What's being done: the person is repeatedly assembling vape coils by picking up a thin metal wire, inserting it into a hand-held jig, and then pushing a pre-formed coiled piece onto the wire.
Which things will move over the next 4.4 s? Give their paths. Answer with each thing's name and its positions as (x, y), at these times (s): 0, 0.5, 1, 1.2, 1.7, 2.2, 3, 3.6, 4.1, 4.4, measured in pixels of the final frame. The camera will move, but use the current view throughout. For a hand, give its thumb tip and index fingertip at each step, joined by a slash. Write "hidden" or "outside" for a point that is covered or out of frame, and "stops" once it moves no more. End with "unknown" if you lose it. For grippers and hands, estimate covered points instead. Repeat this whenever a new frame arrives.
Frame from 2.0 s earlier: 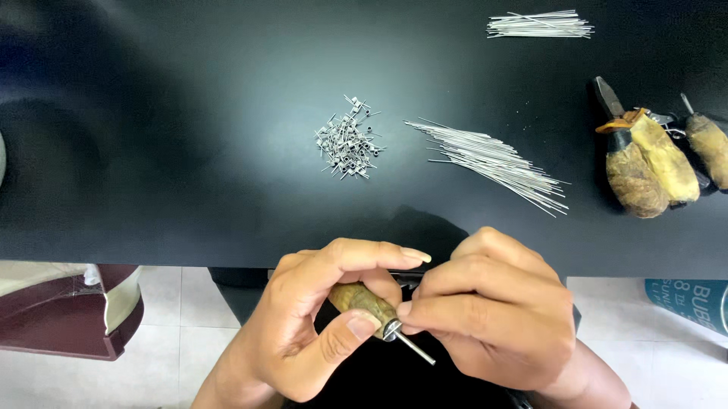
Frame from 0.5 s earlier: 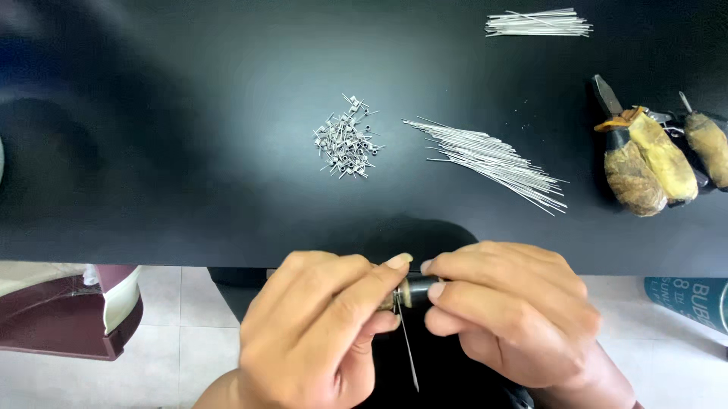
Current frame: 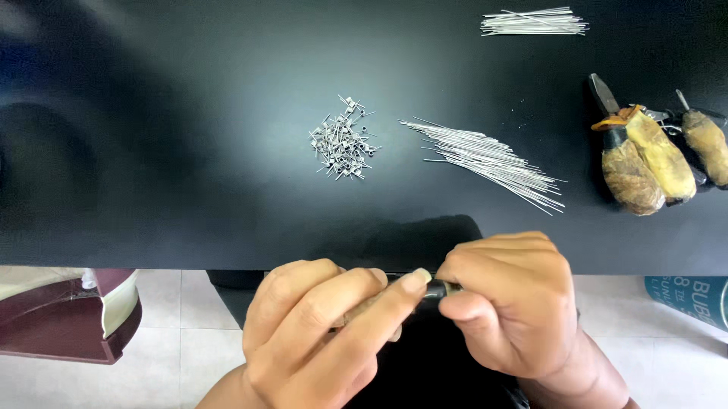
tape-wrapped coil jig with metal rod: (364, 304) (353, 304) (363, 293) (354, 286) (360, 283) (363, 274) (311, 194) (372, 303) (365, 313) (370, 314)
black cylindrical winding cap: (433, 290) (429, 281) (424, 273) (428, 274) (427, 272) (422, 272) hidden hidden (489, 304) (473, 299)
thin metal wire: (401, 316) (395, 286) (390, 260) (394, 298) (397, 284) (399, 271) (334, 170) hidden hidden hidden
thin metal wire: hidden hidden hidden hidden hidden hidden hidden (411, 319) (394, 338) (395, 325)
left hand: (373, 266)/(416, 278) (377, 265)/(409, 268) (375, 263)/(393, 274) (377, 272)/(405, 257) (375, 265)/(410, 255) (342, 298)/(353, 339) (311, 187)/(310, 177) (375, 312)/(415, 254) (374, 331)/(415, 272) (368, 328)/(411, 292)
right hand: (458, 306)/(462, 308) (449, 266)/(466, 307) (445, 274)/(443, 285) (422, 321)/(418, 235) (455, 272)/(445, 290) (441, 255)/(449, 302) (484, 150)/(492, 161) (415, 307)/(415, 314) (400, 308)/(399, 326) (411, 306)/(415, 306)

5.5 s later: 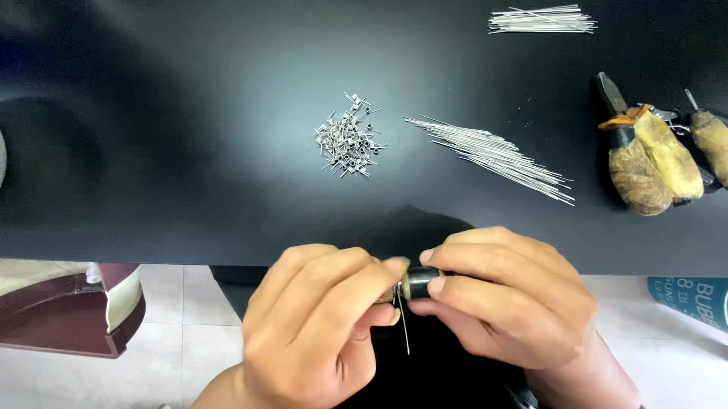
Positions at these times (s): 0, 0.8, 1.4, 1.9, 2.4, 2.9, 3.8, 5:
tape-wrapped coil jig with metal rod: (380, 294) (376, 278) (362, 281) (359, 283) (368, 261) (321, 196) (362, 296) (356, 277)
black cylindrical winding cap: (423, 283) (424, 273) (430, 272) (431, 271) (425, 259) (544, 174) hidden (455, 239)
thin metal wire: (404, 320) (395, 263) hidden hidden (403, 258) (342, 176) hidden hidden
thin metal wire: hidden hidden hidden hidden hidden hidden (410, 310) (381, 220)
left hand: (372, 294)/(394, 271) (372, 265)/(390, 280) (373, 256)/(414, 256) (368, 252)/(412, 259) (375, 268)/(376, 303) (345, 202)/(327, 189) (367, 307)/(405, 246) (344, 261)/(380, 244)
right hand: (410, 293)/(428, 281) (446, 279)/(449, 280) (451, 261)/(458, 303) (452, 250)/(466, 300) (446, 244)/(449, 286) (496, 172)/(508, 146) (426, 293)/(421, 292) (464, 249)/(451, 242)

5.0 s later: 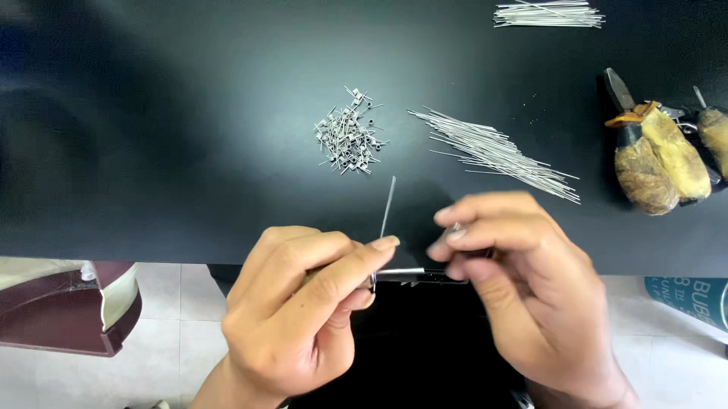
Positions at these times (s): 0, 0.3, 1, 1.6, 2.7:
tape-wrapped coil jig with metal rod: (359, 281) (361, 278) (378, 284) (380, 273) (363, 277)
black cylindrical winding cap: (461, 241) (453, 262) (431, 277) (431, 266) (434, 263)
thin metal wire: (386, 222) (387, 223) (405, 243) (398, 237) hidden
left hand: (348, 264)/(385, 246) (359, 273)/(390, 242) (380, 269)/(378, 301) (375, 259)/(397, 271) (377, 258)/(416, 245)
right hand: (470, 251)/(456, 244) (449, 262)/(437, 276) (440, 291)/(434, 255) (457, 281)/(444, 266) (453, 234)/(462, 291)

